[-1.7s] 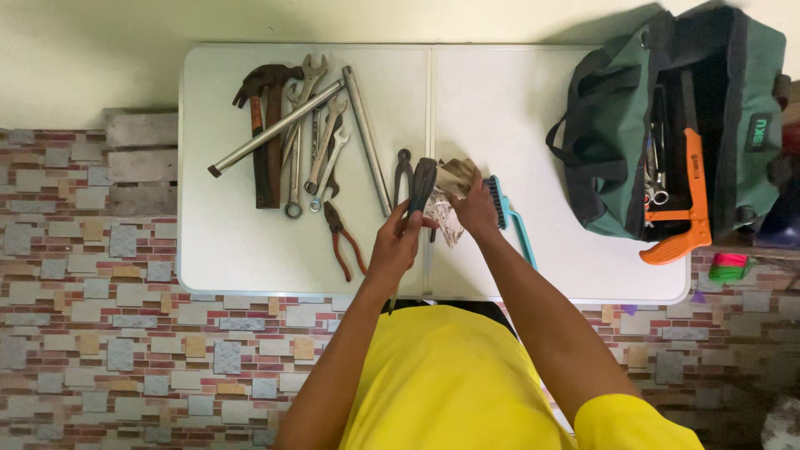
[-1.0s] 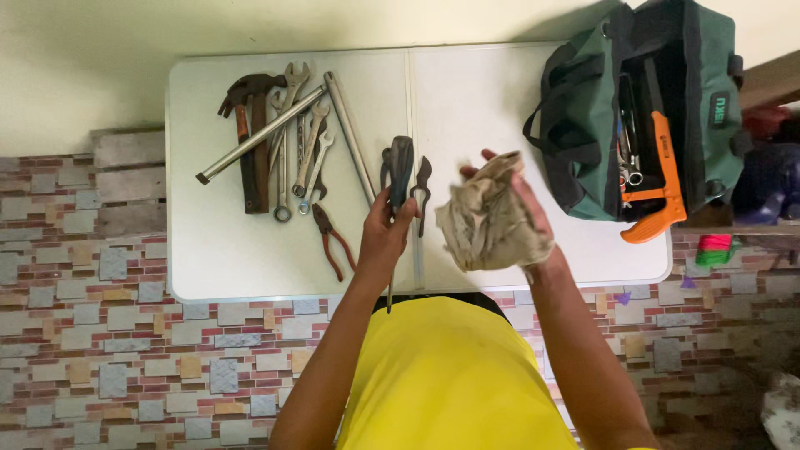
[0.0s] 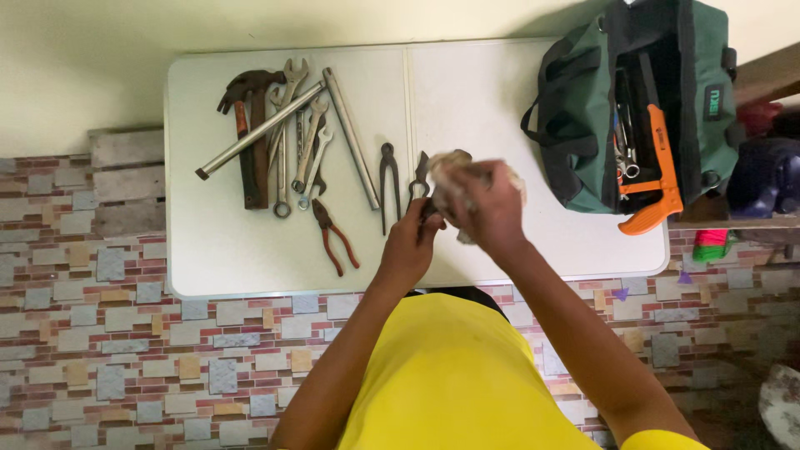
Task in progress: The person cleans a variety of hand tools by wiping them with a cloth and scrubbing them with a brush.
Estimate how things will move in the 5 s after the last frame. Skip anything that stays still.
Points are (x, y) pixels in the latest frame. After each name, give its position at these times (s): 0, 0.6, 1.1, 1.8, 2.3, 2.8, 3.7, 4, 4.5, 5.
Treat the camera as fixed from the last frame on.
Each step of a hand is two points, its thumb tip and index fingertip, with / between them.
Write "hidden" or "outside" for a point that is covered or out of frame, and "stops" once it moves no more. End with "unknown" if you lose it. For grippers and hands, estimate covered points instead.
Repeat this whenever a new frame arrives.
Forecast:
screwdriver with dark blue handle: (431, 210) (442, 213) (447, 192) (436, 215) (450, 225) (454, 223) (464, 183) (470, 179) (479, 177) (462, 183)
dirty beige cloth: (462, 190) (495, 176) (453, 211) (469, 182) (481, 193) (499, 188) (472, 183) (459, 187) (482, 171) (482, 168)
left hand: (440, 213)/(436, 204) (437, 227)/(432, 217) (431, 223)/(436, 228) (434, 223)/(446, 240) (445, 234)/(447, 252) (441, 237)/(435, 257) (444, 224)/(443, 239) (452, 239)/(455, 220) (456, 240)/(460, 233) (444, 218)/(447, 219)
right hand: (461, 179)/(465, 155) (475, 178)/(482, 155) (448, 216)/(445, 196) (468, 186)/(467, 163) (462, 162)/(468, 166) (502, 145)/(508, 170) (532, 145)/(489, 142) (460, 179)/(462, 165) (484, 159)/(487, 143) (485, 151)/(483, 151)

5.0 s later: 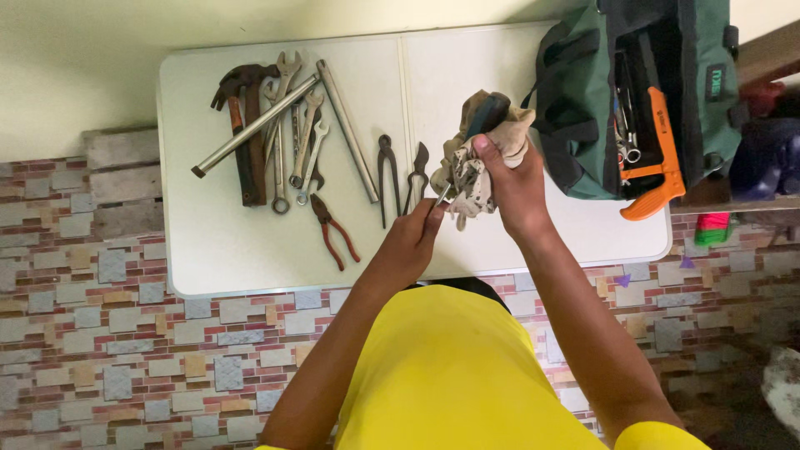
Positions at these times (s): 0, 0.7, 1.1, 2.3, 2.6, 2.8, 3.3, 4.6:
screwdriver with dark blue handle: (459, 175) (486, 153) (463, 181) (451, 186) (454, 184) (458, 195) stops
dirty beige cloth: (479, 159) (466, 185) (497, 155) (525, 167) (446, 222) (482, 179) (481, 180) (507, 155)
left hand: (440, 211)/(444, 211) (443, 221)/(438, 220) (440, 222)/(436, 224) (445, 234)/(442, 235) (445, 239)/(446, 224) (446, 245)/(440, 238) (446, 230)/(438, 240) (449, 234)/(440, 225)
right hand: (481, 141)/(480, 141) (465, 161)/(463, 158) (495, 133)/(502, 123) (506, 174)/(540, 144) (466, 241)/(450, 205) (486, 191)/(486, 152) (486, 194)/(483, 152) (508, 176)/(511, 129)

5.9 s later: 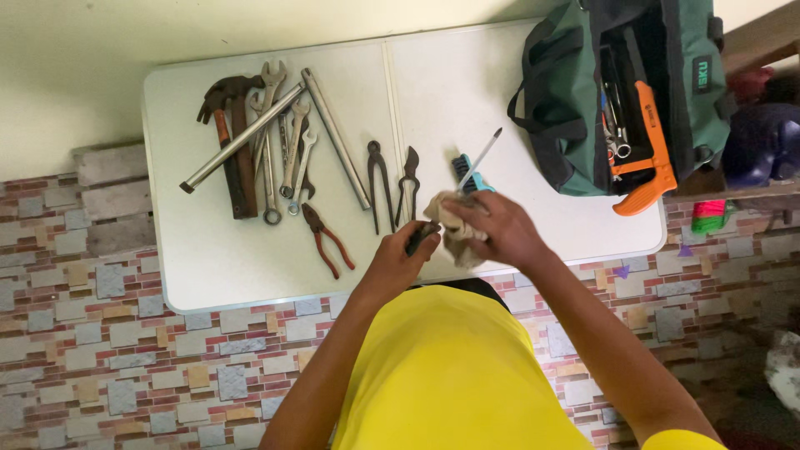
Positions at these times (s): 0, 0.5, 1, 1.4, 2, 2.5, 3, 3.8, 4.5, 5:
screwdriver with dark blue handle: (458, 191) (446, 208) (441, 206) (442, 198) stops
dirty beige cloth: (455, 226) (470, 204) (467, 196) (443, 238) (475, 170) (483, 155) (478, 150) (437, 232) stops
left hand: (438, 237)/(435, 231) (434, 239)/(432, 240) (435, 241)/(428, 237) (436, 243)/(421, 232) (431, 236)/(418, 231) (427, 236)/(412, 229) (428, 245)/(413, 235) (424, 245)/(421, 237) (426, 236)/(414, 220) (423, 241)/(413, 235)
right hand: (466, 235)/(449, 197) (468, 210)/(462, 174) (471, 204)/(462, 165) (457, 253)/(430, 211) (473, 186)/(464, 146) (485, 167)/(482, 126) (482, 166)/(479, 121) (451, 254)/(418, 220) (447, 244)/(420, 207) (439, 242)/(415, 207)

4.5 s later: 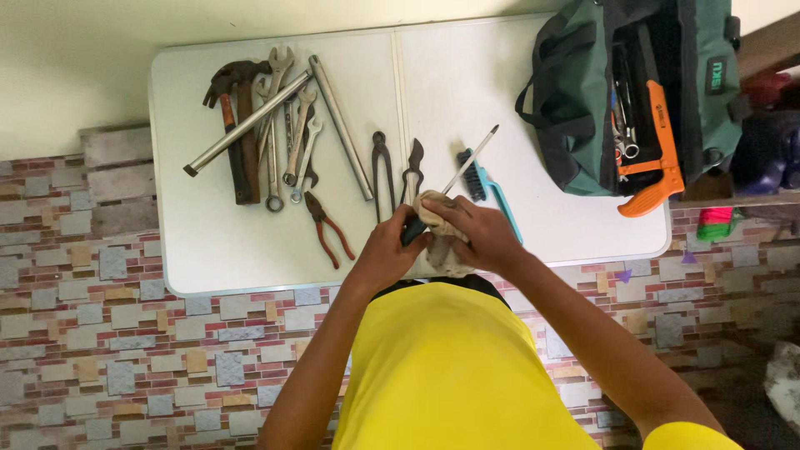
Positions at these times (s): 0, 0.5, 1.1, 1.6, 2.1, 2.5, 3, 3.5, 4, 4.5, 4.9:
screwdriver with dark blue handle: (448, 189) (450, 193) (447, 202) (445, 202) (444, 198) (441, 198) (444, 199) (457, 209) (457, 221) stops
dirty beige cloth: (441, 228) (445, 229) (479, 182) (482, 176) (482, 175) (472, 184) (485, 169) (518, 146) (511, 202) (508, 197) (508, 180)
left hand: (434, 232)/(423, 216) (431, 237)/(420, 231) (439, 241)/(431, 233) (436, 235)/(426, 232) (431, 234)/(420, 228) (434, 235)/(416, 226) (435, 235)/(419, 224) (445, 243)/(432, 244) (440, 249)/(426, 250) (443, 247)/(429, 249) (451, 247)/(443, 252)
right hand: (455, 242)/(430, 203) (447, 240)/(425, 203) (478, 194)/(469, 153) (486, 181)/(479, 140) (485, 181)/(479, 138) (476, 198)/(464, 154) (492, 177)/(483, 133) (527, 143)/(529, 111) (503, 147)/(499, 177) (507, 138)/(508, 169) (545, 115)/(520, 150)

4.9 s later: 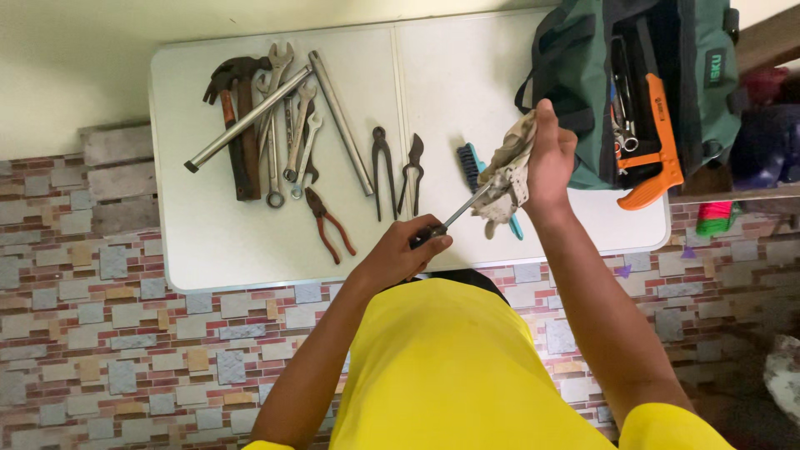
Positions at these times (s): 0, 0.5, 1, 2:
screwdriver with dark blue handle: (460, 211) (448, 168) (474, 162) (500, 172)
dirty beige cloth: (506, 172) (445, 182) (462, 178) (488, 185)
left hand: (450, 240)/(442, 245) (453, 229)/(447, 228) (455, 234)/(442, 219) (465, 233)/(454, 246)
right hand: (542, 107)/(517, 143) (452, 163)/(439, 168) (461, 168)/(456, 165) (477, 163)/(472, 168)

